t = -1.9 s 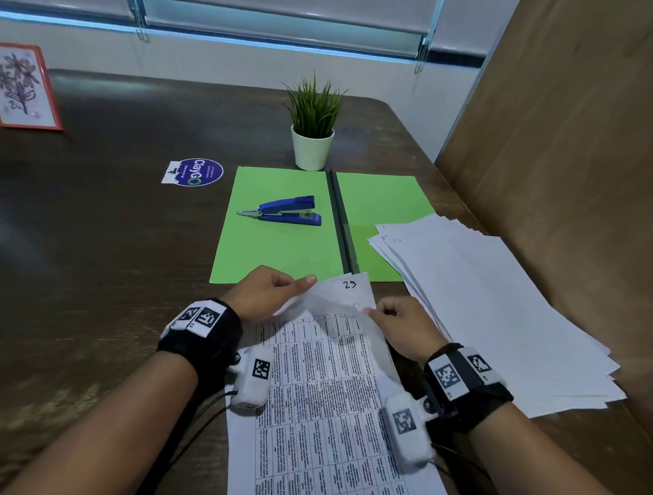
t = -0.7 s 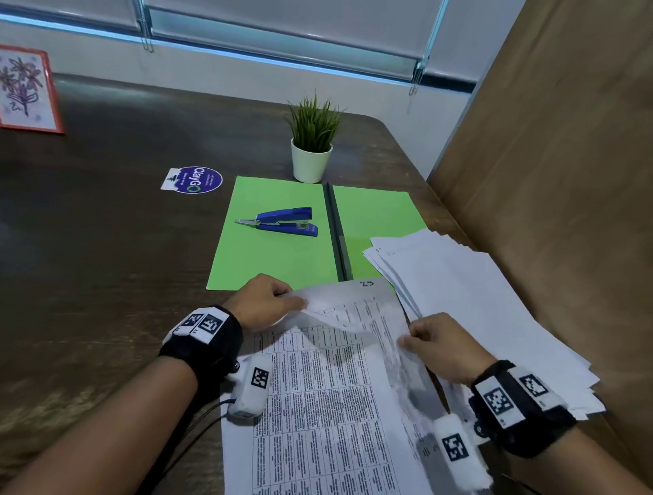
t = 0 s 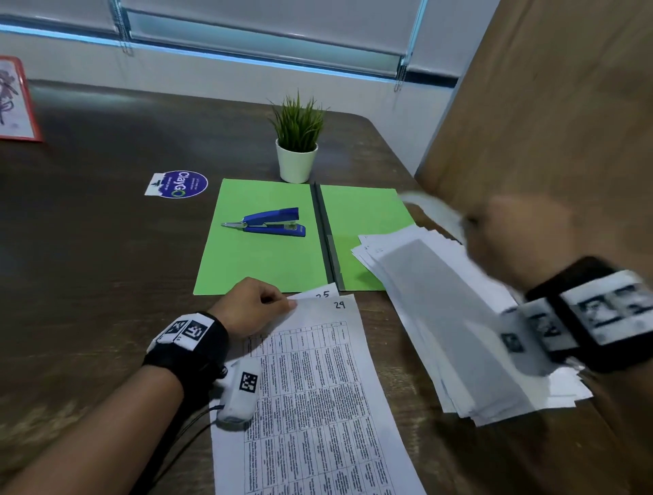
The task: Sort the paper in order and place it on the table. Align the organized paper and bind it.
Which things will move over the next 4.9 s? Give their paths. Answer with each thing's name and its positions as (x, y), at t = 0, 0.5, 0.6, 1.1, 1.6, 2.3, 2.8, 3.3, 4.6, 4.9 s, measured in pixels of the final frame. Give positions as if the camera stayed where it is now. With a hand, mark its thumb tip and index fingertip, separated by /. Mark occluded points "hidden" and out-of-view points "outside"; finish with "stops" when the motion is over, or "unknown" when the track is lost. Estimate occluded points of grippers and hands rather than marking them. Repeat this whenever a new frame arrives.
printed sheet numbered 24: (311, 403) (311, 403) (311, 403) (311, 403) (316, 399) (316, 401) (509, 226) (459, 318) (526, 306) hidden
printed sheet numbered 25: (320, 292) (320, 292) (320, 292) (320, 292) (320, 292) (320, 292) (320, 292) (320, 292) (382, 260) (393, 278)
left hand: (297, 299)/(290, 316) (296, 299)/(290, 314) (295, 299)/(290, 314) (292, 299)/(286, 314) (291, 295)/(278, 315) (292, 294)/(287, 314) (291, 298)/(292, 305) (283, 306)/(295, 307) (353, 196)/(372, 211) (329, 201)/(349, 206)
right hand: (477, 226)/(483, 236) (413, 285)/(412, 281) (412, 281)/(413, 277) (352, 276)/(357, 284) (338, 312)/(340, 315) (339, 327)/(349, 334) (566, 132)/(559, 148) (404, 267)/(398, 248) (398, 215)/(375, 217) (435, 229)/(428, 219)

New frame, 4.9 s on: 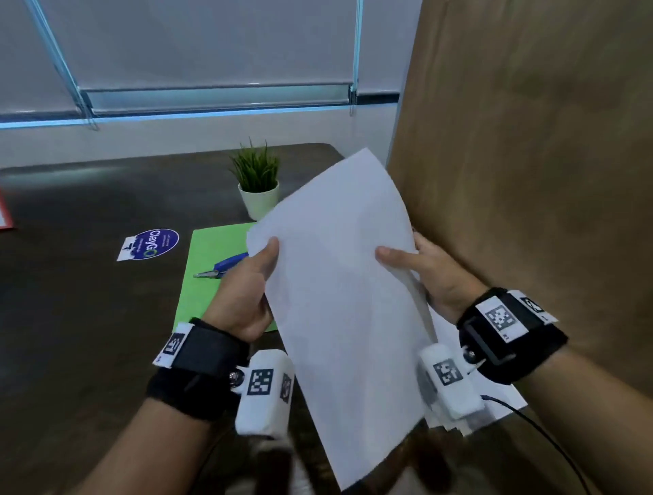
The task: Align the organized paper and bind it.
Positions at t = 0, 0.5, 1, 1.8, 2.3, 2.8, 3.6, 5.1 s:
printed sheet numbered 25: (342, 306) (425, 317) hidden hidden hidden hidden hidden hidden
stack of white printed papers: (480, 388) (480, 388) (427, 318) (436, 329) (429, 331) (432, 330) (411, 321) (425, 345)
left hand: (275, 242)/(297, 241) (368, 305)/(342, 293) (383, 302)/(375, 297) (386, 302)/(381, 297) (398, 308)/(363, 302) (393, 312)/(352, 297) (360, 303)/(362, 287) (354, 330)/(343, 336)
right hand: (377, 250)/(375, 239) (448, 267)/(450, 258) (425, 288)/(454, 275) (431, 293)/(453, 279) (430, 285)/(464, 277) (426, 280)/(455, 281) (449, 290)/(437, 279) (434, 310)/(447, 307)

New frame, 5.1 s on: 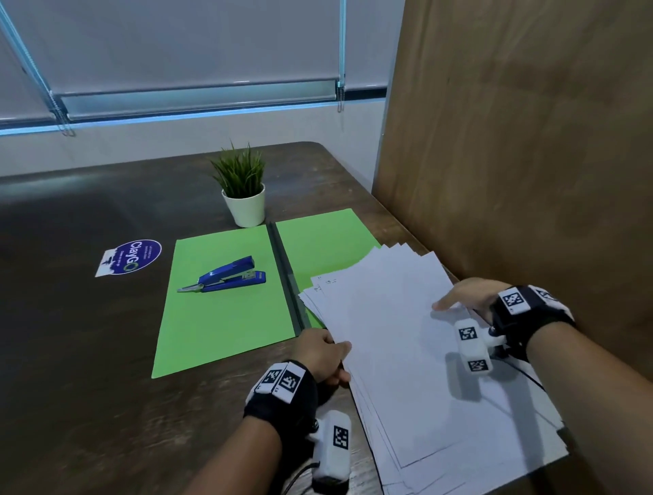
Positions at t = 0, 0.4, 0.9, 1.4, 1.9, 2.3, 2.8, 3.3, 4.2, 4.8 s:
stack of white printed papers: (418, 362) (364, 166) (357, 387) (339, 267) (322, 253) (376, 159) (312, 186) (336, 311) (325, 294) (325, 285)
left hand: (345, 343)/(334, 350) (301, 295)/(335, 313) (302, 359)/(308, 351) (289, 257)/(292, 254) (279, 252)/(257, 235) (264, 265)/(260, 257) (219, 250)/(214, 239) (249, 327)/(240, 308) (227, 279)/(227, 263) (258, 330)/(252, 315)
right hand: (428, 318)/(441, 313) (426, 191)/(420, 185) (425, 321)/(416, 314) (383, 250)/(386, 234) (377, 252)/(369, 229) (415, 189)/(406, 184) (460, 204)/(460, 199) (419, 317)/(416, 281) (414, 285)/(408, 261) (390, 310)/(388, 286)

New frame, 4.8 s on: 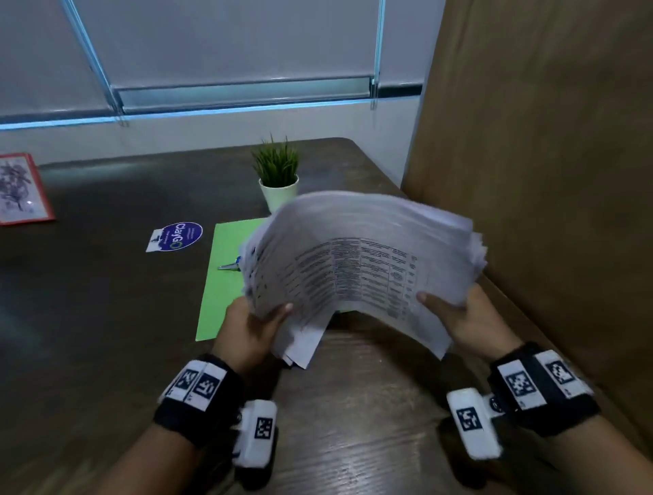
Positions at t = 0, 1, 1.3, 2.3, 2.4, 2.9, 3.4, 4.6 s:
stack of white printed papers: (357, 265) (349, 286) (347, 293) (349, 297) (347, 293) (334, 300) (348, 299) (351, 295)
left hand: (294, 302)/(289, 289) (270, 283)/(276, 285) (257, 269)/(242, 236) (270, 291)/(268, 274) (269, 287)/(270, 280) (257, 276)/(261, 271) (285, 300)/(284, 286) (284, 295)/(280, 274)
right hand: (417, 292)/(416, 270) (428, 294)/(428, 271) (431, 297)/(425, 281) (429, 294)/(431, 268) (446, 261)/(471, 222) (284, 262)/(301, 237) (331, 251)/(324, 251) (322, 275)/(332, 254)

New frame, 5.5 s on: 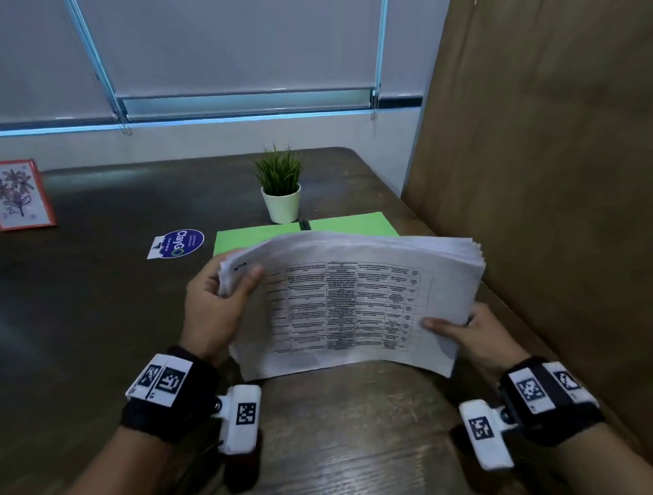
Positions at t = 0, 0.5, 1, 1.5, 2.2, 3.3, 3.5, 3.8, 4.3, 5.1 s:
stack of white printed papers: (349, 304) (350, 313) (353, 319) (356, 314) (323, 179) (327, 245) (328, 286) (309, 259) (323, 337) (323, 345)
left hand: (263, 262)/(256, 257) (247, 253)/(250, 251) (251, 258)/(254, 255) (320, 275)/(294, 288) (285, 258)/(290, 250) (266, 211)/(267, 204) (293, 269)/(286, 265) (270, 252)/(272, 244) (286, 320)/(284, 326) (283, 337)/(278, 335)
right hand: (417, 321)/(418, 304) (421, 330)/(417, 300) (419, 326)/(414, 311) (422, 257)/(419, 256) (373, 243)/(365, 230) (384, 263)/(375, 252) (377, 313)/(379, 316) (396, 281)/(386, 286) (384, 351)/(381, 353) (410, 374)/(403, 384)

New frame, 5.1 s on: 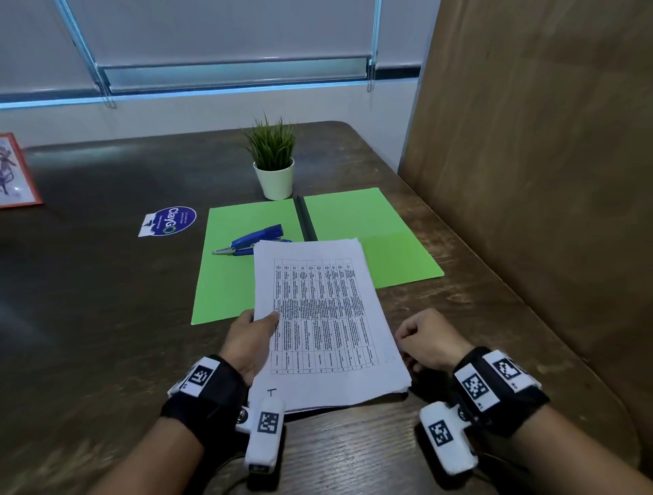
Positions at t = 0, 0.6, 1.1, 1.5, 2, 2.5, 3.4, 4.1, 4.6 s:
stack of white printed papers: (318, 319) (312, 314) (313, 314) (312, 314) (316, 318) (318, 251) (321, 249) (322, 250) (316, 243)
left hand: (277, 311)/(273, 310) (277, 332)/(276, 324) (283, 317)/(281, 314) (285, 309)/(281, 307) (288, 313)/(283, 304) (283, 284)/(282, 273) (280, 243)/(272, 219) (277, 212)/(268, 188) (269, 168)/(261, 152)
right hand: (404, 345)/(397, 355) (375, 328)/(389, 335) (388, 327)/(382, 322) (384, 329)/(375, 321) (386, 331)/(382, 327) (357, 279)/(359, 282) (365, 240)/(363, 222) (375, 212)/(369, 197) (373, 163)/(378, 139)

